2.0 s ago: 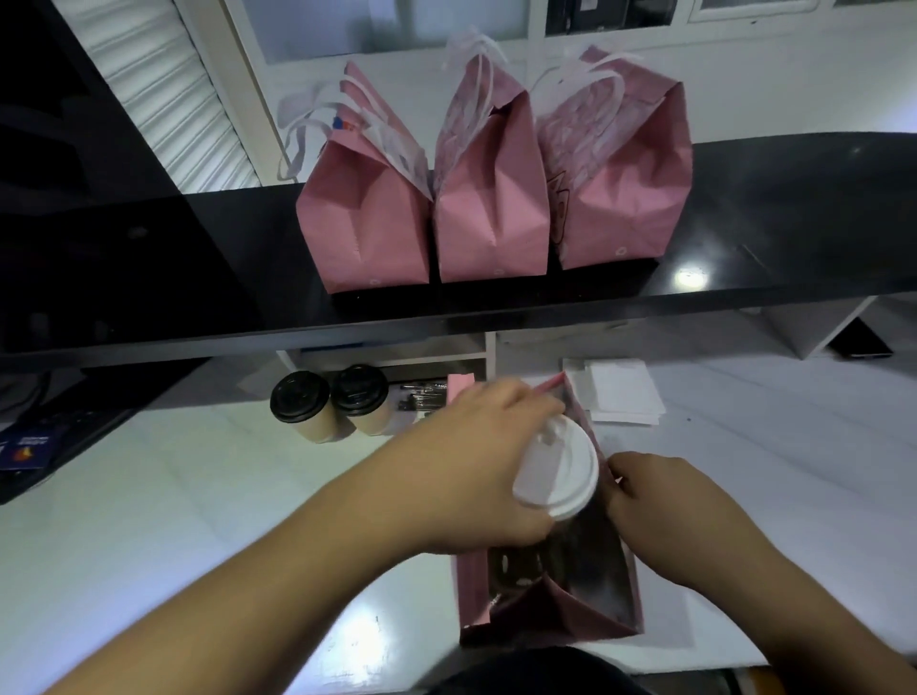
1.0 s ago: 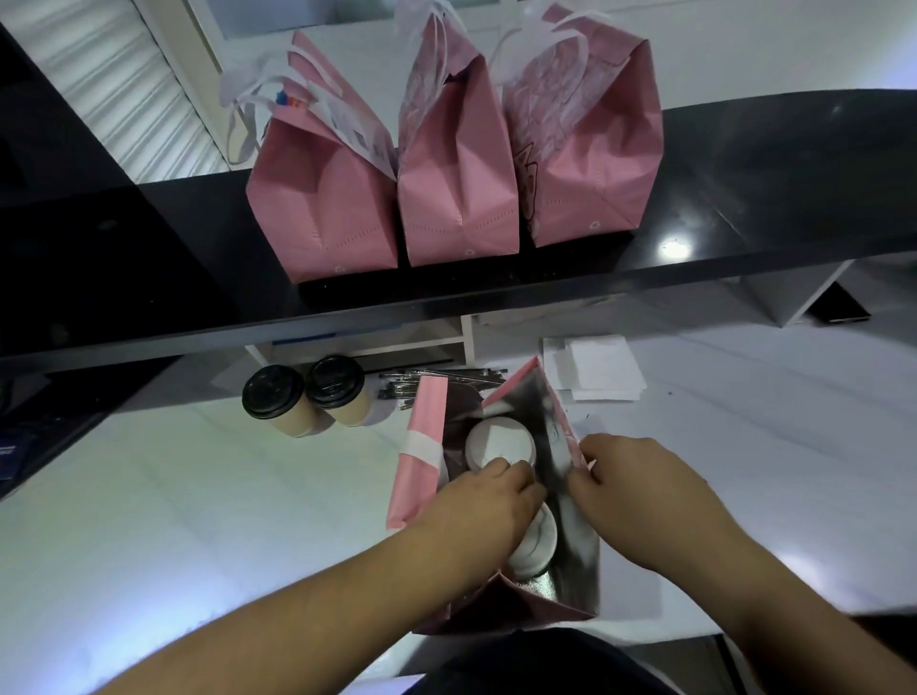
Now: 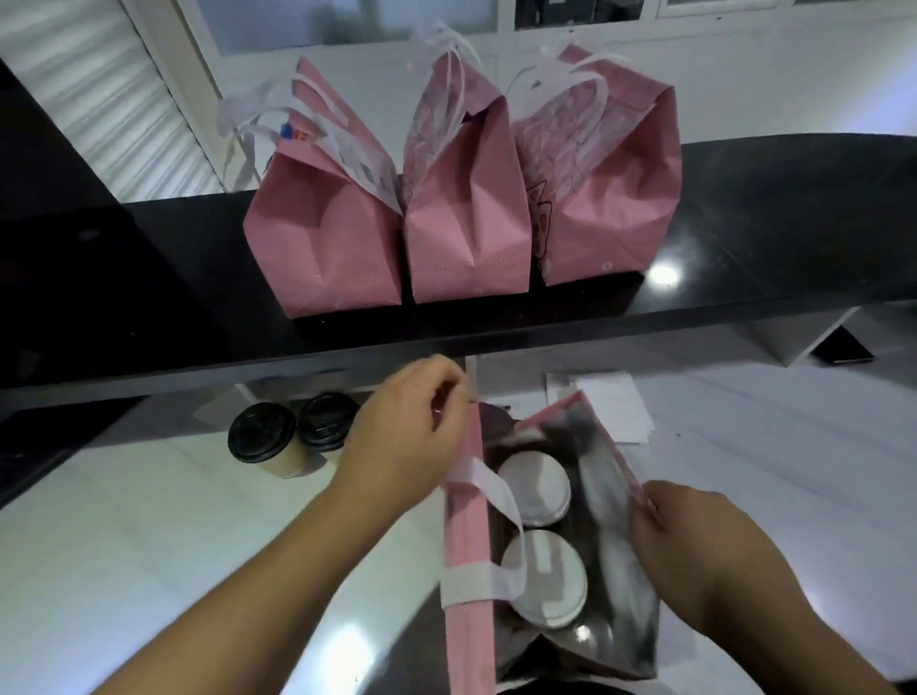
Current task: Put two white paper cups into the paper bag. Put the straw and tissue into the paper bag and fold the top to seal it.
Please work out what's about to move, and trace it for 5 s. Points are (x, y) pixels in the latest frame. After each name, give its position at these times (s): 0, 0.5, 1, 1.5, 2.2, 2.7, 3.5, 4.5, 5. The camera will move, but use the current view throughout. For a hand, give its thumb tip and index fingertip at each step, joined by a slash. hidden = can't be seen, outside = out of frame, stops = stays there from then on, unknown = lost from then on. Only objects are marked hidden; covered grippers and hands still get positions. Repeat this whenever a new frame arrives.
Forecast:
pink bag with white handles: (547, 552) (561, 553) (562, 553) (560, 554) (552, 555) (552, 572) (556, 574) (534, 560) (550, 531)
wrapped straw: hidden hidden (447, 450) (448, 471) (530, 475) (604, 501) hidden hidden hidden
left hand: (460, 388)/(463, 397) (400, 449)/(408, 434) (402, 450)/(415, 447) (419, 477)/(413, 485) (489, 555)/(506, 545) (587, 529)/(581, 532) (552, 646)/(473, 585) (448, 429)/(470, 434) (452, 421)/(466, 430)
right hand: (639, 488)/(655, 535) (627, 493)/(654, 534) (623, 492)/(652, 531) (622, 500)/(652, 535) (620, 502)/(642, 540) (633, 500)/(641, 531) (592, 453)/(590, 392) (638, 517)/(670, 560) (599, 409)/(606, 404)

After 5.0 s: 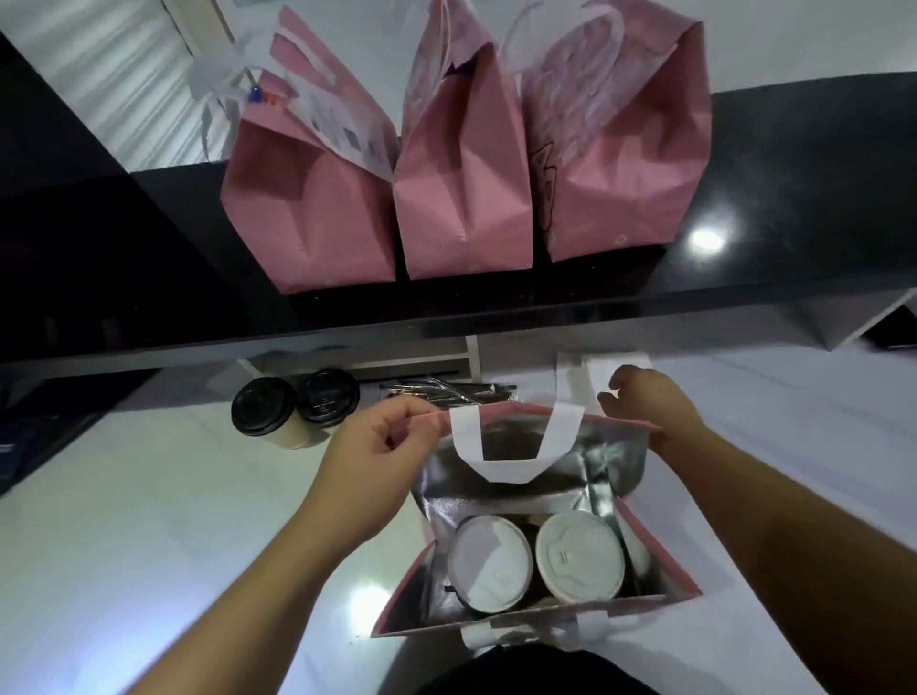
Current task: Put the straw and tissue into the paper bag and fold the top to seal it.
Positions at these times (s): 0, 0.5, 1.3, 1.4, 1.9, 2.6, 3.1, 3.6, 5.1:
pink bag with white handles: (530, 530) (531, 518) (527, 514) (527, 515) (525, 526) (503, 545) (520, 563) (523, 570) (524, 559)
white tissue: (613, 373) (607, 382) (618, 383) (627, 374) (536, 521) (468, 604) (496, 663) (496, 663) hidden
left hand: (433, 411)/(448, 421) (437, 413)/(451, 418) (428, 411)/(443, 414) (427, 410)/(443, 410) (427, 399)/(442, 410) (430, 412)/(447, 426) (383, 516)/(384, 489) (405, 566)/(445, 525) (464, 451)/(467, 462)
right hand: (606, 394)/(616, 388) (620, 391)/(622, 403) (660, 371)/(655, 394) (667, 364)/(657, 378) (588, 484)/(559, 466) (498, 557)/(514, 561) (648, 622)/(640, 524) (613, 561)/(591, 522) (602, 496)/(587, 459)

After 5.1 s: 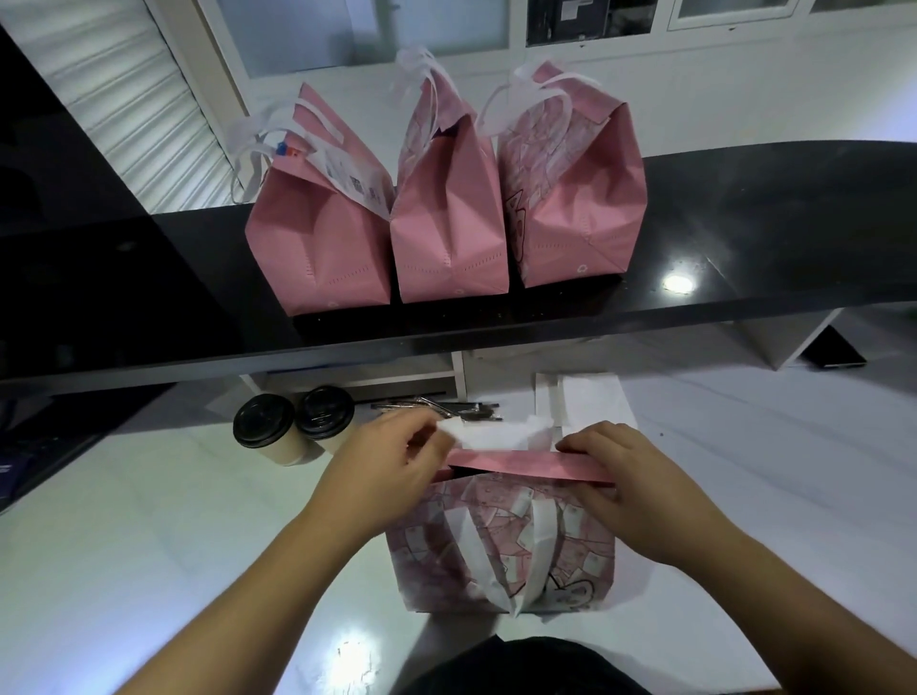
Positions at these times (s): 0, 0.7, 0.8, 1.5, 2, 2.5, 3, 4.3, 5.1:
pink bag with white handles: (502, 533) (506, 536) (506, 537) (520, 537) (517, 533) (513, 534) (511, 531) (742, 192) (674, 173)
left hand: (448, 436)/(451, 448) (416, 506)/(428, 495) (420, 503)/(432, 494) (480, 468)/(474, 465) (497, 477)/(487, 461) (419, 478)/(432, 470) (427, 461)/(444, 462) (779, 254)/(733, 191) (719, 219)/(683, 170)
right hand: (569, 480)/(557, 449) (591, 501)/(582, 476) (584, 500)/(584, 481) (523, 468)/(524, 471) (587, 488)/(590, 487) (605, 489)/(598, 481) (565, 501)/(555, 482) (855, 54)/(857, 82) (728, 74)/(746, 98)

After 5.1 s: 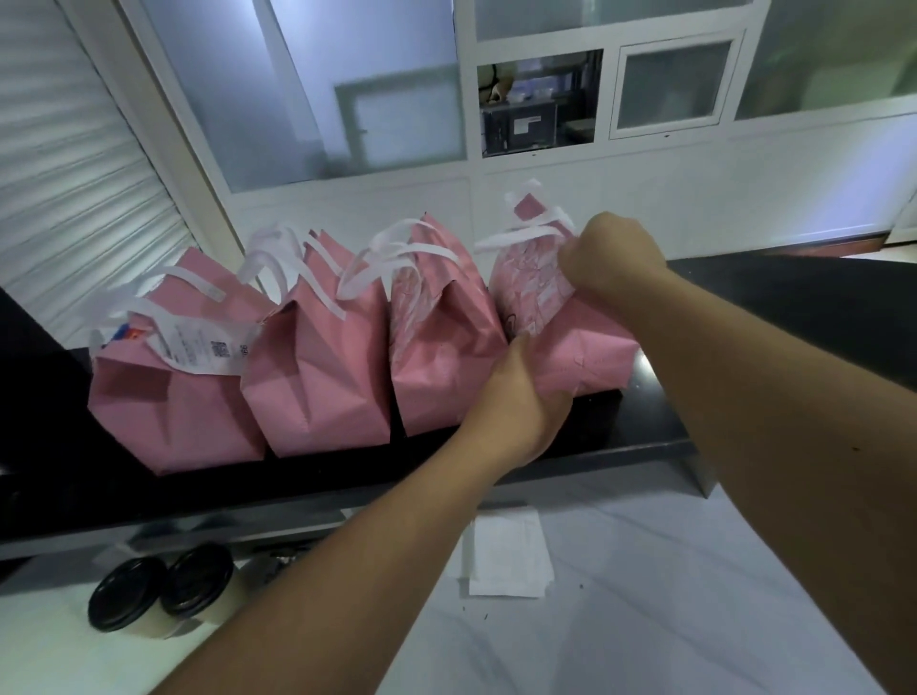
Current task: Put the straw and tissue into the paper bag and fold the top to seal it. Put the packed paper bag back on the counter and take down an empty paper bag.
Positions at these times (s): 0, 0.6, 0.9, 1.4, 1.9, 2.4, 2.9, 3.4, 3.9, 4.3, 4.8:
left hand: (566, 385)/(535, 330) (526, 500)/(512, 422) (557, 679)/(555, 564) unknown
right hand: (570, 239)/(589, 260) (572, 471)/(605, 418) outside/(674, 632) unknown

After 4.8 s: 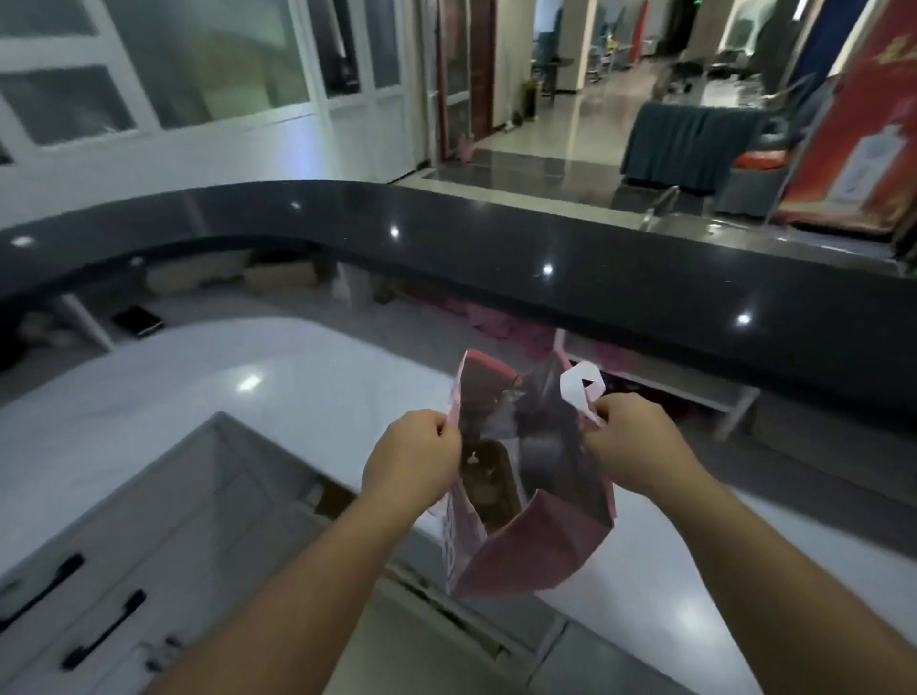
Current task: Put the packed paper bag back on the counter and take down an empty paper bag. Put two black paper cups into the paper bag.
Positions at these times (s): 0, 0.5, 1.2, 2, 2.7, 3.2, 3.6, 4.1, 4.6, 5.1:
pink bag with white handles: (526, 477) (286, 472) outside outside outside outside outside outside outside outside
left hand: (450, 417)/(441, 461) (165, 458)/(175, 495) outside outside outside outside outside outside outside outside
right hand: (589, 429)/(591, 441) (301, 405)/(304, 412) outside outside outside outside outside outside outside outside

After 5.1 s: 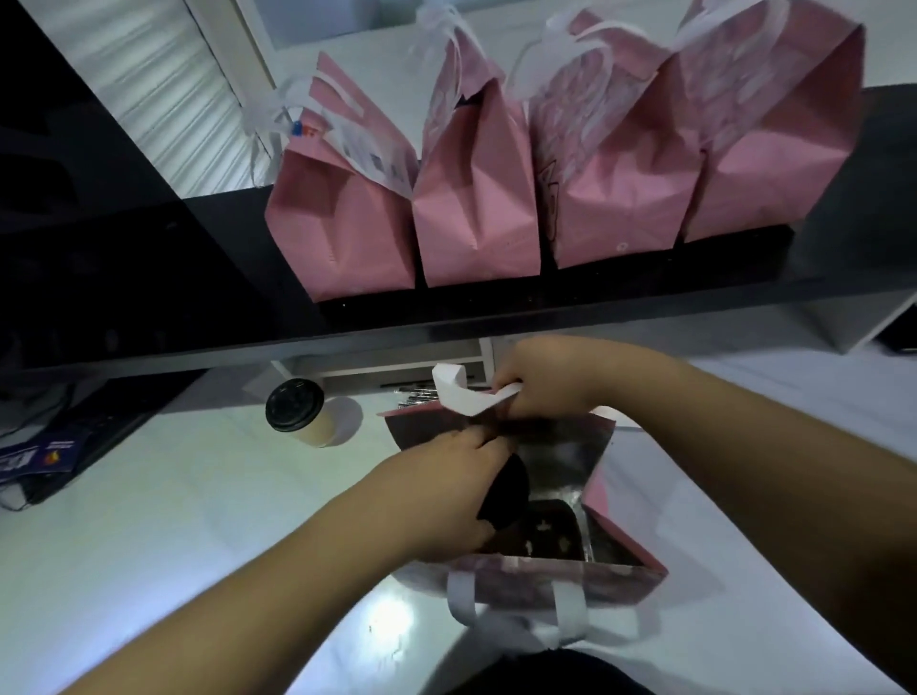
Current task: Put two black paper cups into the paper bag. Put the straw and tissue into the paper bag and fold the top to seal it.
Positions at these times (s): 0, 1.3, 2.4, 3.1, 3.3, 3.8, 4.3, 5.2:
pink bag with white handles: (530, 516) (519, 515) (505, 517) (537, 520) (529, 514) (521, 502) (518, 500) (497, 498)
black-lidded paper cup: (499, 490) (490, 515) (462, 525) stops
black-lidded paper cup: (301, 411) (301, 411) (322, 399) (516, 484) (548, 493) (559, 523) (557, 537) (512, 506)
left hand: (490, 514)/(515, 440) (502, 525)/(512, 499) (322, 424)/(307, 367) (517, 529)/(561, 420) (534, 524)/(580, 442) (561, 531)/(582, 473) (565, 551)/(583, 492) (417, 407)/(433, 398)
right hand: (496, 409)/(508, 416) (522, 415)/(522, 424) (514, 438)/(495, 413) (544, 398)/(540, 411) (535, 395)/(547, 409) (552, 389)/(533, 398) (558, 395)/(542, 405) (551, 422)/(524, 417)

